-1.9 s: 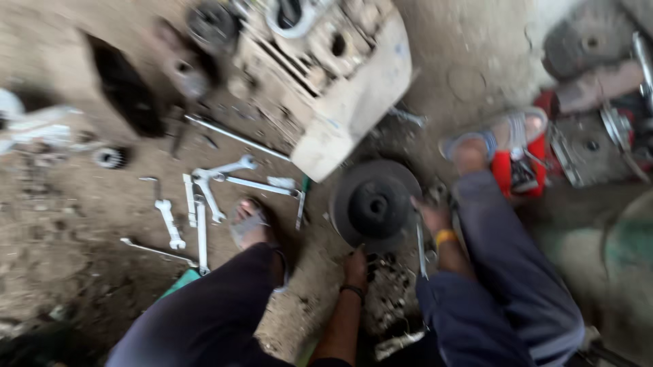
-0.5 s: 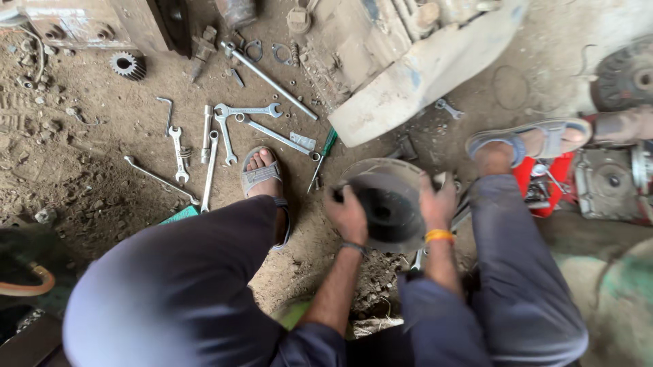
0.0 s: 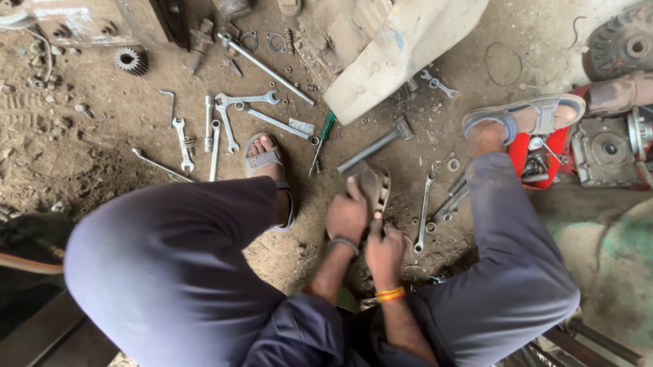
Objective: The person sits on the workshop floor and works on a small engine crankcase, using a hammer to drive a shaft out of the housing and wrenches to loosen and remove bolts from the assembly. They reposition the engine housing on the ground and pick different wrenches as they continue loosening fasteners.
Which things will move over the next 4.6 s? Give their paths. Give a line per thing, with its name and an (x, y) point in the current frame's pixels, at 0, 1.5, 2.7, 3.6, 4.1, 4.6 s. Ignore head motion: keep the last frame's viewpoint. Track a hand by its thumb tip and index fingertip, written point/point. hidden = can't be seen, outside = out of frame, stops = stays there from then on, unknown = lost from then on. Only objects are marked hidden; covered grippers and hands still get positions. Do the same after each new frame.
dark round metal flywheel: (369, 194) (403, 166) (471, 137) (505, 45) (503, 8) (503, 8)
left hand: (354, 180)/(356, 191) (399, 176)/(377, 169) (466, 155)/(445, 132) (508, 84)/(490, 87) (437, 149)/(443, 142) (322, 122)/(324, 110)
right hand: (378, 216)/(381, 226) (422, 172)/(406, 175) (517, 136)/(500, 140) (574, 40)/(587, 44) (439, 157)/(441, 152) (368, 128)/(368, 113)

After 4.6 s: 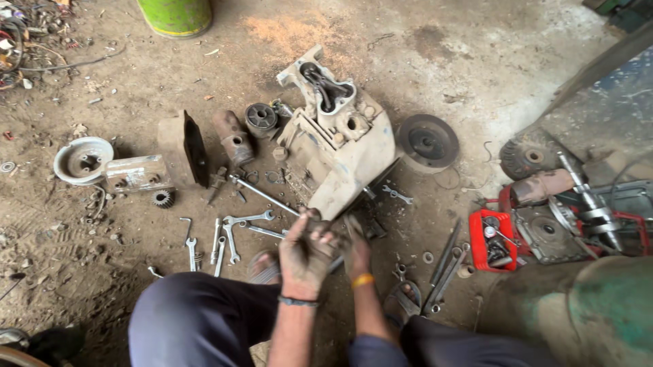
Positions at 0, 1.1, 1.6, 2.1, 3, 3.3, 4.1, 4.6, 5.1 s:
steel-handled hammer: (338, 262) (338, 262) (338, 262) (338, 262) (338, 262) (338, 262) (338, 262) (353, 245) (368, 250)
dusty beige engine crankcase: (337, 138) (337, 138) (337, 138) (337, 138) (337, 138) (337, 138) (348, 151) (322, 145) (302, 147)
left hand: (303, 223)/(304, 215) (345, 236)/(351, 227) (343, 238)/(330, 230) (359, 240)/(347, 229) (323, 240)/(302, 233) (347, 259)/(349, 264) (336, 124)/(308, 99) (286, 62)/(277, 38) (258, 59)/(260, 61)
right hand: (347, 231)/(346, 220) (338, 228)/(331, 222) (344, 229)/(332, 225) (352, 245)/(335, 244) (340, 211)/(324, 213) (366, 242)/(352, 239) (329, 258)/(329, 266) (328, 246)/(340, 263) (382, 231)/(375, 233)

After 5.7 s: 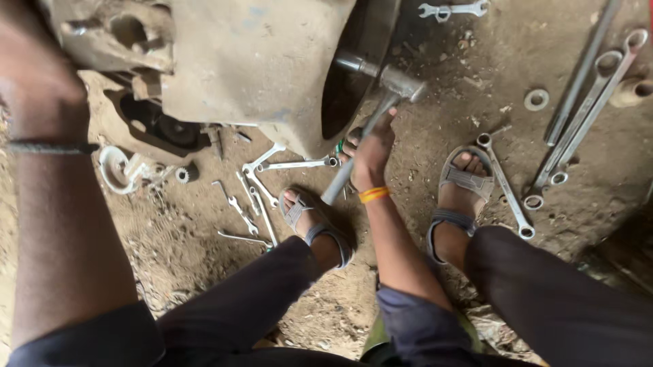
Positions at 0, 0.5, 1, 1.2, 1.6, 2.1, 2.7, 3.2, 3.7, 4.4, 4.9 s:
steel-handled hammer: (371, 127) (399, 145) (432, 113) (428, 100) (414, 105) (414, 105) (414, 105) (414, 105) (414, 105) (422, 109) (355, 121)
dusty beige engine crankcase: (230, 56) (228, 53) (242, 50) (247, 38) (228, 25) (211, 39) (204, 36) (208, 38) (208, 37) (240, 54) (237, 66)
left hand: outside/(61, 6) (34, 5)/(69, 13) outside outside outside outside outside outside outside outside outside
right hand: (401, 121)/(372, 134) (413, 124)/(382, 131) (417, 121)/(437, 109) (397, 125)/(403, 120) (342, 181)/(339, 183) (352, 186)/(347, 193) (343, 183)/(358, 186) (347, 183)/(354, 188) (387, 163)/(385, 166) (437, 82)/(422, 93) (368, 105)/(374, 93)

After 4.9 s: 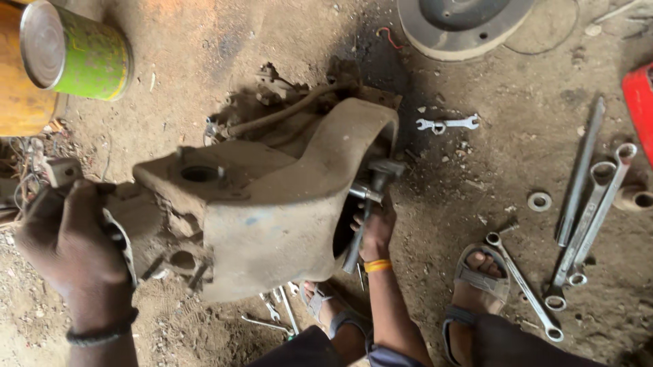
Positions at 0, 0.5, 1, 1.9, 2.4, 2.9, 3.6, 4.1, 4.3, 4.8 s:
steel-handled hammer: (367, 212) (369, 209) (365, 213) (379, 187) (378, 204) (369, 207) (375, 190) (384, 196) (407, 194) (460, 182)
dusty beige engine crankcase: (260, 199) (257, 200) (256, 198) (250, 195) (246, 193) (244, 192) (248, 192) (249, 192) (247, 191) (242, 188)
left hand: (88, 197)/(107, 191) (82, 194)/(100, 192) (78, 201)/(99, 189) (73, 200)/(91, 197) (75, 199)/(95, 195) (82, 203)/(92, 193) (72, 196)/(94, 193) (74, 196)/(89, 194) (74, 200)/(89, 194) (66, 197)/(87, 195)
right hand: (378, 201)/(384, 187) (372, 198)/(375, 183) (367, 199)/(364, 194) (371, 186)/(383, 166) (379, 195)/(386, 180) (369, 202)/(373, 183) (375, 184)/(387, 165) (387, 188)/(397, 169) (409, 188)/(415, 174) (401, 168)/(396, 165)

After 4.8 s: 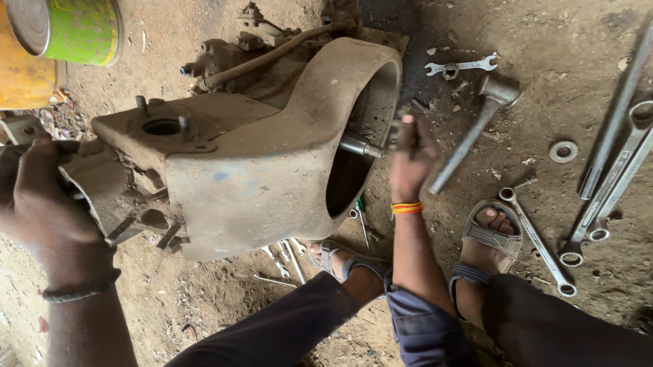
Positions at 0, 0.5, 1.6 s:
left hand: (50, 161)/(71, 158) (50, 161)/(72, 159) (40, 150)/(77, 153)
right hand: (406, 121)/(401, 117) (376, 130)/(382, 156) (372, 152)/(364, 145)

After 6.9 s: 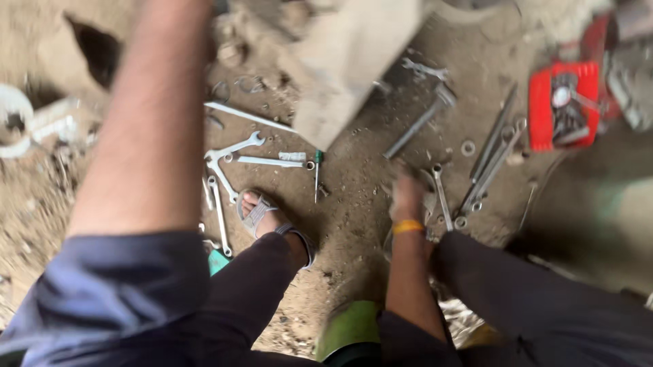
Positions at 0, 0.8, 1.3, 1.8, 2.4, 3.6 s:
dusty beige engine crankcase: hidden hidden (333, 11) (333, 11) (333, 11) (311, 13)
right hand: (401, 162)/(403, 158) (351, 166)/(363, 166) (360, 142)/(372, 152) (322, 20)/outside outside outside

